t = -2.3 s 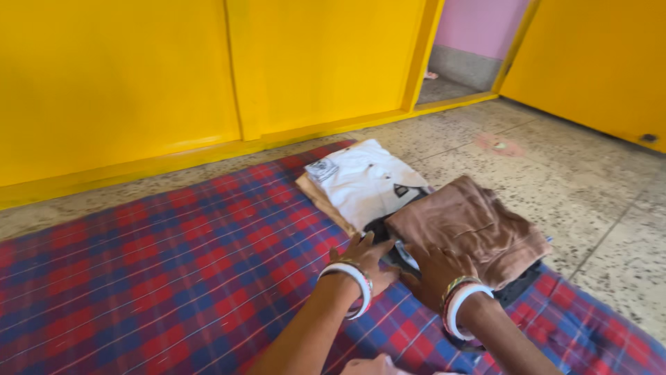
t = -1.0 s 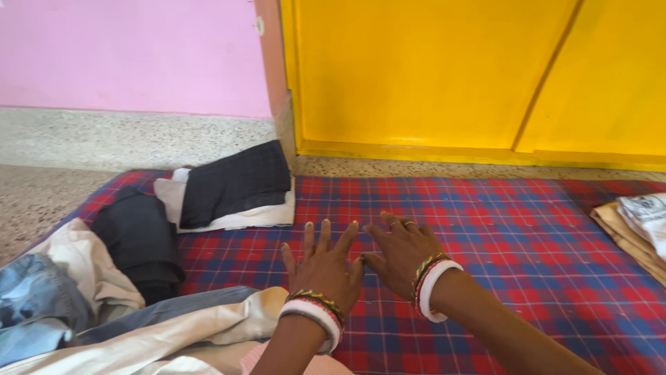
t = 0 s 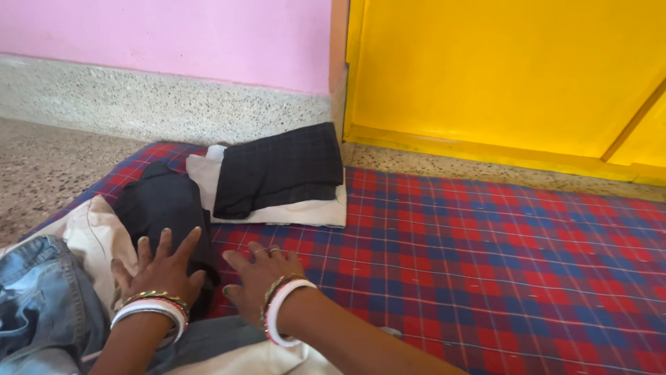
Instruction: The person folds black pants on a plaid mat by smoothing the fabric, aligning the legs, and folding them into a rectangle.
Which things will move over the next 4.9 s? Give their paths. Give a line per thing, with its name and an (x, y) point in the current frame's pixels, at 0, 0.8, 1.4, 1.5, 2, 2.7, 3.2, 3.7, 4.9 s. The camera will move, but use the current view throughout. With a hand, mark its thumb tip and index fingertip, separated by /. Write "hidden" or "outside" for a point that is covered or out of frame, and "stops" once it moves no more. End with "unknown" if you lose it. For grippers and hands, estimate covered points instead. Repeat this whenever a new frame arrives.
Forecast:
black pants: (161, 214) (179, 220) (330, 232) (350, 228) (397, 231) (410, 226) (507, 288) (494, 278) (542, 266)
left hand: (203, 278)/(195, 229) (206, 267)/(209, 250) (424, 238)/(423, 228) (453, 248)/(454, 233) (463, 276)/(458, 249) (431, 259)/(436, 239) (490, 292)/(505, 265) (451, 293)/(445, 268) (480, 245)/(485, 224)
right hand: (228, 292)/(230, 252) (222, 261)/(221, 248) (445, 227)/(436, 216) (503, 235)/(487, 225) (549, 285)/(550, 241) (572, 267)/(546, 256) (644, 274)/(615, 254) (549, 297)/(540, 252) (628, 257)/(602, 246)

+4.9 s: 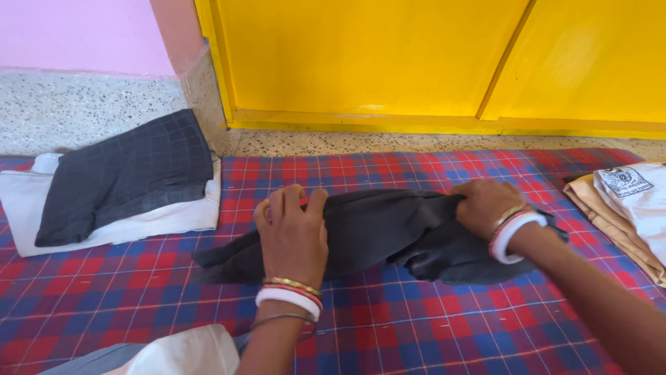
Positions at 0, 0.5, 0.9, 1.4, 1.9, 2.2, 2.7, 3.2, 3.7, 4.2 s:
black pants: (380, 231) (381, 257) (379, 217) (400, 220) (386, 269) (405, 262) (408, 222) (393, 236) stops
left hand: (325, 221)/(325, 198) (341, 281)/(345, 223) (318, 218)/(328, 211) (328, 205)/(336, 185) (322, 264)/(329, 241) (328, 255)/(331, 233) (313, 183)/(327, 159) (323, 296)/(335, 279) (347, 259)/(364, 243) (322, 247)/(341, 225)
right hand: (468, 205)/(452, 197) (427, 245)/(424, 216) (442, 217)/(455, 191) (482, 209)/(488, 183) (459, 259)/(459, 220) (533, 293)/(496, 242) (543, 197)/(529, 173) (537, 272)/(498, 252) (474, 246)/(434, 235) (492, 283)/(486, 266)

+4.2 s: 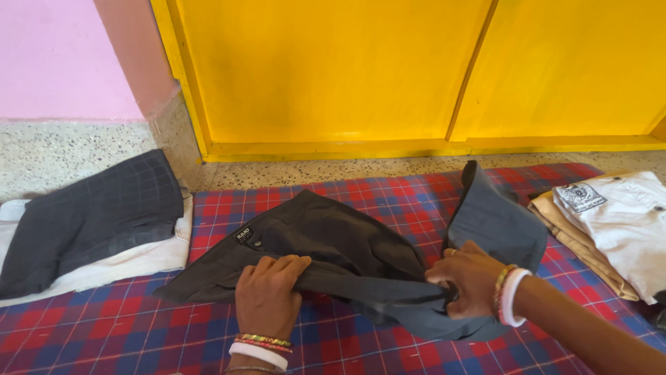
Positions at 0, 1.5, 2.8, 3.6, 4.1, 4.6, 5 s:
black pants: (359, 266) (375, 297) (386, 289) (384, 306) (384, 304) (379, 310) (372, 302)
left hand: (286, 283)/(305, 260) outside/(359, 326) outside/(404, 315) (397, 373)/(373, 332) (379, 367)/(364, 307) (361, 352)/(346, 300) (357, 339)/(342, 298)
right hand: (454, 311)/(449, 293) outside/(496, 335) (520, 368)/(517, 326) (566, 329)/(575, 313) (538, 361)/(561, 309) (585, 374)/(618, 370) (468, 333)/(490, 279)

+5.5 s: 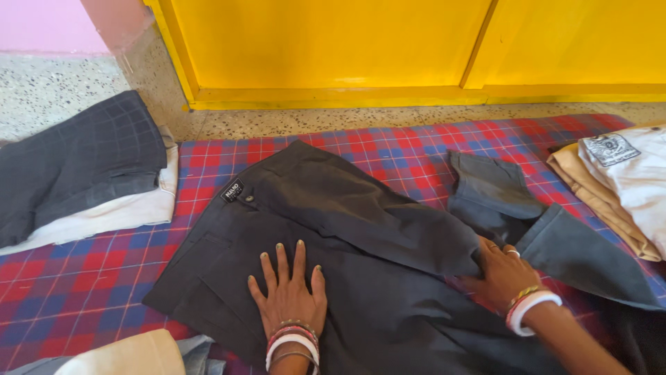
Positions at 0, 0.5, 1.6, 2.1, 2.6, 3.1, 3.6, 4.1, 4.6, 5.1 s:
black pants: (359, 260) (356, 255) (314, 235) (304, 237) (313, 238) (354, 246) stops
left hand: (317, 271)/(297, 240) (322, 270)/(304, 238) (191, 260)/(194, 197) (239, 263)/(232, 221) (262, 265)/(249, 234) (261, 264)/(245, 233) (310, 292)/(294, 255) (331, 303)/(316, 261) (327, 304)/(305, 266) (354, 322)/(345, 279)
right hand: (461, 284)/(472, 240) (409, 199)/(413, 199) (346, 156)/(351, 138) (289, 206)/(287, 166) (355, 203)/(372, 177) (315, 265)/(321, 232) (367, 314)/(358, 274) (485, 304)/(486, 286) (495, 290)/(506, 289) (402, 360)/(404, 307)

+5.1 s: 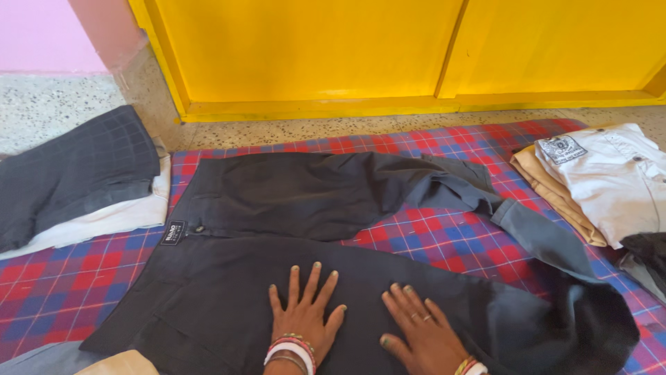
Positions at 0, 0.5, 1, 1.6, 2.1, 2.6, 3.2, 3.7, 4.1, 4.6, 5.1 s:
left hand: (342, 308)/(333, 270) (310, 281)/(295, 246) (306, 275)/(286, 247) (300, 263)/(280, 238) (261, 223)/(240, 206) (302, 265)/(278, 242) (298, 264)/(274, 238) (343, 292)/(328, 255) (320, 285)/(301, 257) (314, 286)/(301, 258) (315, 283)/(303, 259)
right hand: (387, 342)/(388, 295) (404, 321)/(414, 277) (423, 277)/(449, 248) (383, 292)/(403, 258) (384, 299)/(403, 262) (380, 291)/(401, 259) (384, 287)/(404, 254) (397, 297)/(418, 264) (434, 291)/(462, 268) (439, 296)/(468, 273) (380, 296)/(393, 264)

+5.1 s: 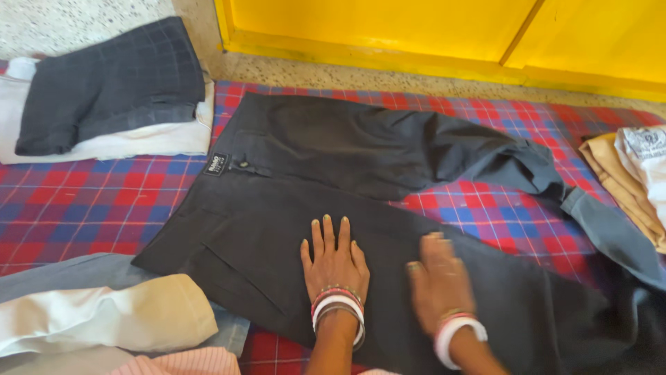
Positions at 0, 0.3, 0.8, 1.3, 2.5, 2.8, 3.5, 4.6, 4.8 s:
black pants: (375, 206) (375, 206) (375, 206) (375, 206) (375, 206) (375, 206) (372, 203) (382, 223) (378, 220)
left hand: (354, 244)/(342, 218) (352, 240)/(339, 215) (352, 242)/(340, 216) (348, 234)/(328, 207) (319, 185)/(303, 159) (335, 187)/(321, 155) (335, 193)/(324, 180) (408, 195)/(402, 164) (406, 194)/(401, 164)
right hand: (414, 267)/(431, 237) (471, 273)/(495, 248) (464, 272)/(488, 251) (371, 269)/(381, 234) (365, 223)/(370, 191) (425, 201)/(416, 174) (428, 204)/(415, 187) (451, 219)/(446, 196) (465, 196)/(461, 169)

